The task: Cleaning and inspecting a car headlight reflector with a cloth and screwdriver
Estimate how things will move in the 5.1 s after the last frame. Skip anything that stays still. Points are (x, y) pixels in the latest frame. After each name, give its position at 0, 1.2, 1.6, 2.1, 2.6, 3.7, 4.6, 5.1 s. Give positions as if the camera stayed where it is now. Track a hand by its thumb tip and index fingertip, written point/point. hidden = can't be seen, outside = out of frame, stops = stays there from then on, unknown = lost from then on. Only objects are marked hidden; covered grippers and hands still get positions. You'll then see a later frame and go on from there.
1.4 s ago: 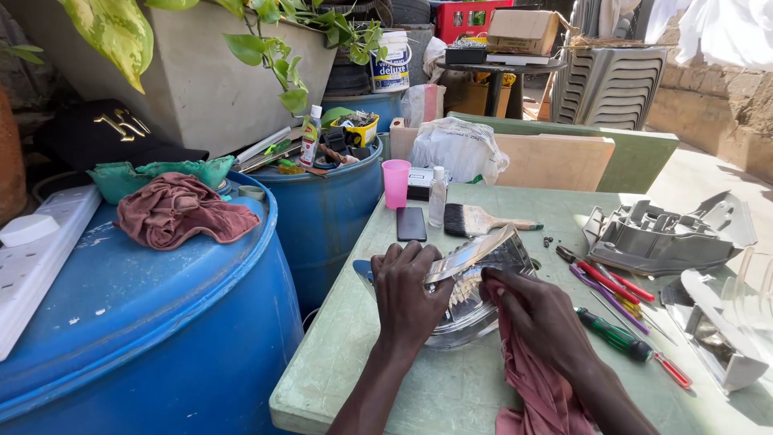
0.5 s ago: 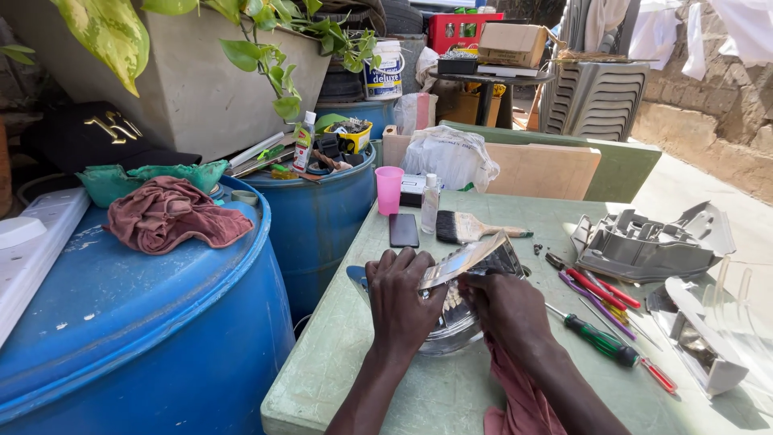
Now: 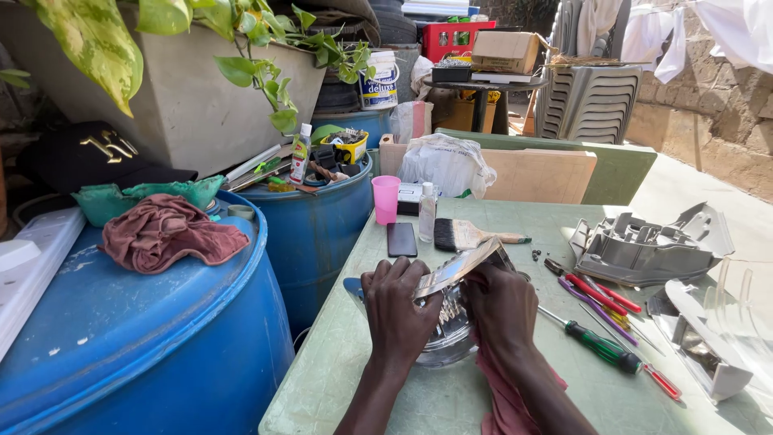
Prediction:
maroon cloth with label: (507, 396) (493, 392) (492, 399) (497, 405) (496, 414) (495, 418) (500, 414) (493, 413)
left hand: (434, 291)/(429, 281) (433, 286)/(426, 279) (432, 285)/(425, 279) (432, 287)/(426, 280) (434, 290)/(427, 283) (430, 282)/(422, 274) (430, 283)/(423, 274) (456, 274)/(431, 287)
right hand: (471, 284)/(469, 280) (464, 292)/(457, 282) (463, 280)/(461, 277) (438, 317)/(430, 311) (446, 310)/(446, 300) (453, 330)/(446, 326) (449, 361)/(428, 340) (487, 346)/(478, 337)

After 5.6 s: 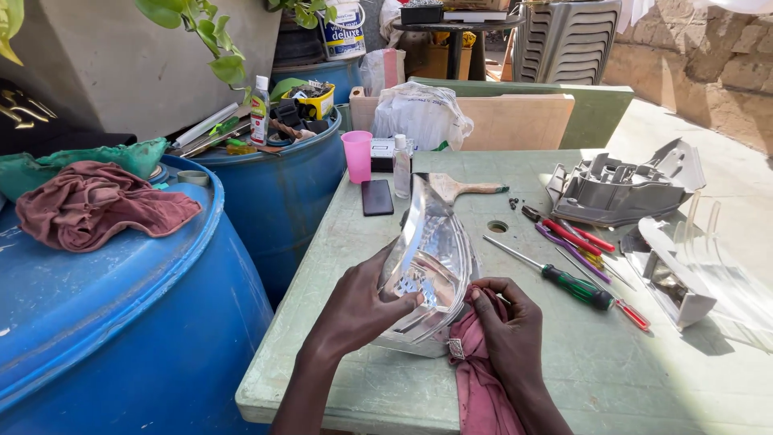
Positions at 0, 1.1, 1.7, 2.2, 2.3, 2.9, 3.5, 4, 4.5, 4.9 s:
chrome headlight reflector: (431, 266) (434, 271) (434, 269) (435, 270) (431, 269) (430, 271) (436, 275) (456, 245) (453, 251) (445, 244)
maroon cloth with label: (478, 381) (478, 379) (487, 358) (499, 347) (499, 347) (503, 347) (491, 359) (492, 362) (492, 355) (496, 354)
left hand: (422, 295)/(421, 250) (439, 305)/(422, 288) (444, 306)/(416, 274) (445, 309)/(421, 282) (444, 308)/(417, 279) (444, 311)/(426, 290) (433, 278)/(381, 256) (420, 228)/(437, 198) (490, 200)/(463, 197) (441, 196)/(450, 177)
right hand: (473, 292)/(470, 288) (470, 326)/(461, 319) (507, 272)/(503, 269) (498, 251)/(492, 240) (480, 251)/(469, 247) (482, 255)/(467, 242) (492, 310)/(480, 289) (506, 321)/(484, 289) (496, 294)/(477, 268) (485, 288)/(466, 266)

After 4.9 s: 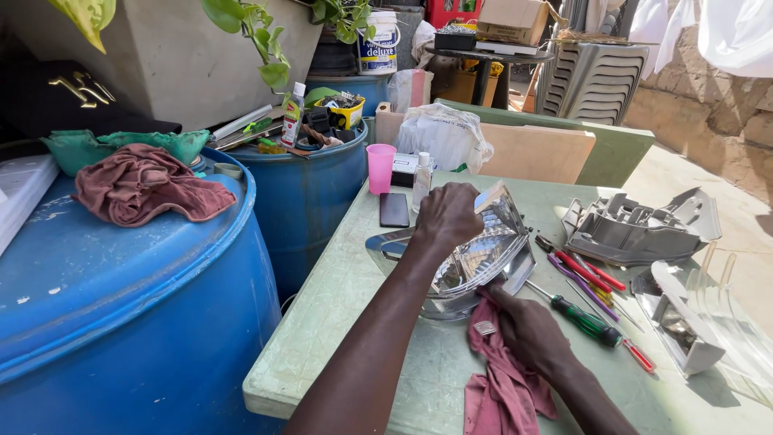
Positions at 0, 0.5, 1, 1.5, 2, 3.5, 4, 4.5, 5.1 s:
maroon cloth with label: (502, 375) (502, 377) (514, 365) (503, 372) (494, 375) (458, 390) (465, 381) (490, 373) (504, 359)
right hand: (498, 308)/(481, 285) (517, 315)/(497, 275) (549, 306)/(523, 285) (508, 312)/(498, 283) (495, 313)/(481, 290) (459, 330)/(433, 306) (466, 329)/(451, 328) (525, 308)/(511, 296) (532, 302)/(526, 300)

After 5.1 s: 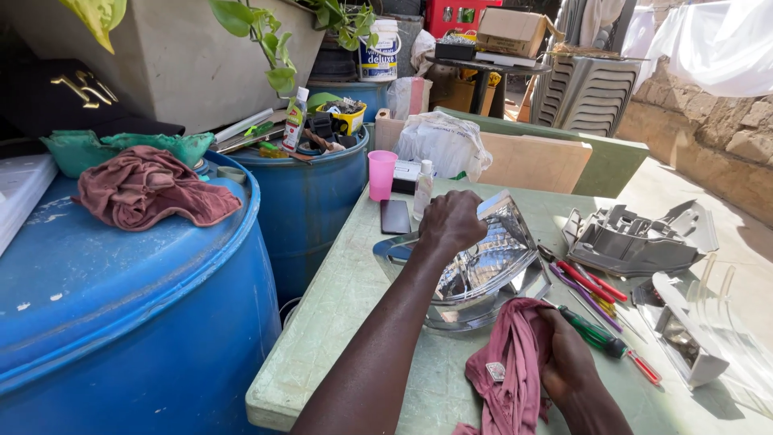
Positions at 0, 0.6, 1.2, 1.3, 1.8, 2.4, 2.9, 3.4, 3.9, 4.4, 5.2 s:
maroon cloth with label: (508, 369) (495, 384) (500, 394) (504, 395) (505, 385) (523, 394) (535, 388) (542, 387) (537, 377) (525, 405) (545, 405)
left hand: (475, 223)/(479, 211) (474, 219)/(479, 208) (470, 218)/(477, 202) (469, 219)/(475, 215) (467, 220)/(472, 221) (480, 225)/(479, 222) (488, 224)/(487, 214) (487, 225)/(487, 213) (492, 225)/(488, 210) (486, 227)/(484, 216) (483, 228)/(486, 218)
right hand: (536, 311)/(530, 309) (496, 306)/(496, 310) (499, 342)/(488, 304) (506, 338)/(489, 296) (516, 316)/(518, 308) (538, 333)/(521, 287) (544, 320)/(530, 290) (561, 310)/(545, 291) (555, 295)/(549, 293) (518, 308)/(515, 306) (539, 298)/(526, 281)

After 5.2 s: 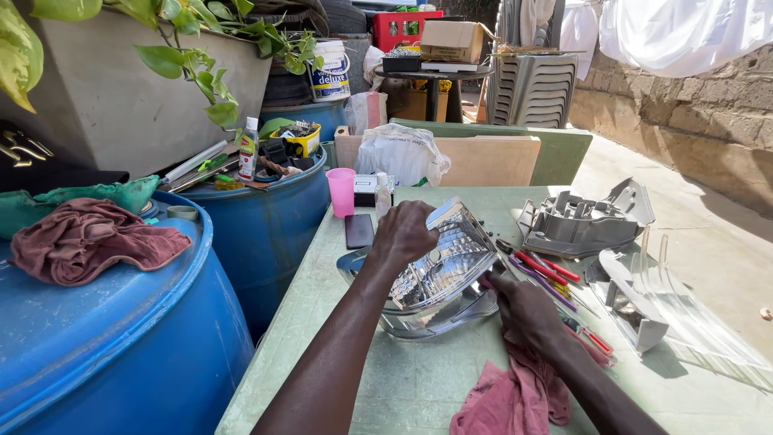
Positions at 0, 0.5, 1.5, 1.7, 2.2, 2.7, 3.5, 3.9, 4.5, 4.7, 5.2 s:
chrome headlight reflector: (432, 273) (436, 275) (426, 271) (425, 270) (424, 268) (424, 268) (424, 266) (427, 266) (433, 271) (423, 266) (426, 256)
maroon cloth with label: (513, 389) (514, 384) (508, 377) (503, 378) (502, 381) (500, 379) (501, 385) (500, 386) (521, 351) (521, 345) (488, 353)
left hand: (432, 230)/(434, 221) (435, 232)/(437, 222) (436, 226)/(434, 215) (433, 225)/(432, 217) (431, 225)/(428, 219) (430, 223)/(429, 217) (430, 223)/(428, 214) (432, 222)/(427, 213) (434, 226)/(432, 230) (426, 223)/(424, 225) (445, 180)/(440, 140)
right hand: (495, 289)/(482, 275) (477, 306)/(463, 301) (484, 280)/(478, 270) (467, 289)/(466, 285) (472, 282)/(472, 279) (463, 290)/(453, 285) (466, 287)/(453, 280) (456, 289)/(449, 281) (513, 257)/(513, 249) (487, 267)/(480, 257) (466, 289)/(463, 308)

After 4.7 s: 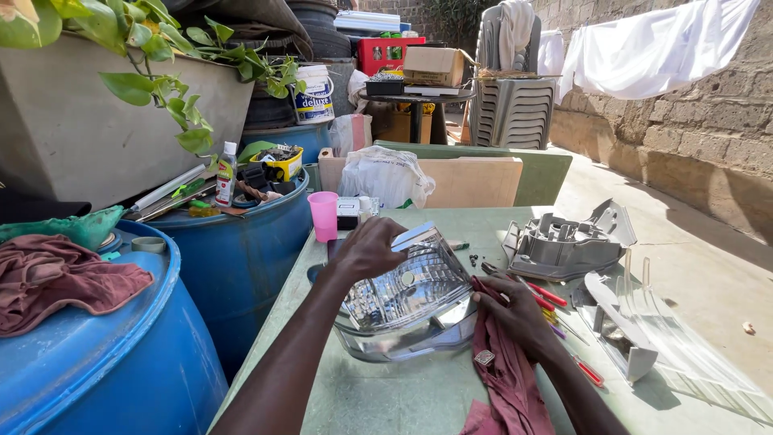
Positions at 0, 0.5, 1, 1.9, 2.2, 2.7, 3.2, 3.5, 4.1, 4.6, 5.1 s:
chrome headlight reflector: (405, 295) (406, 286) (405, 295) (415, 292) (408, 296) (401, 295) (438, 273) (443, 284) (458, 279) (441, 290) (440, 287)
maroon cloth with label: (507, 377) (473, 389) (498, 421) (478, 413) (478, 432) (448, 420) (461, 409) (462, 421) (472, 434) (475, 428) (481, 403)
left hand: (407, 250)/(406, 252) (422, 209)/(416, 168) (431, 353)/(429, 342) (414, 329)/(416, 345) (399, 321)/(407, 338) (386, 319)/(402, 330) (422, 300)/(436, 322) (420, 302)/(437, 330) (441, 312)/(452, 324) (422, 304)/(422, 330) (423, 308)/(423, 334)
right hand: (471, 294)/(464, 283) (449, 320)/(447, 339) (450, 341)/(431, 334) (450, 325)/(441, 323) (440, 341)/(433, 338) (434, 352)/(429, 346) (450, 334)/(442, 329) (438, 370)/(433, 351) (434, 374)/(424, 355) (450, 348)/(440, 336) (465, 330)/(439, 319)

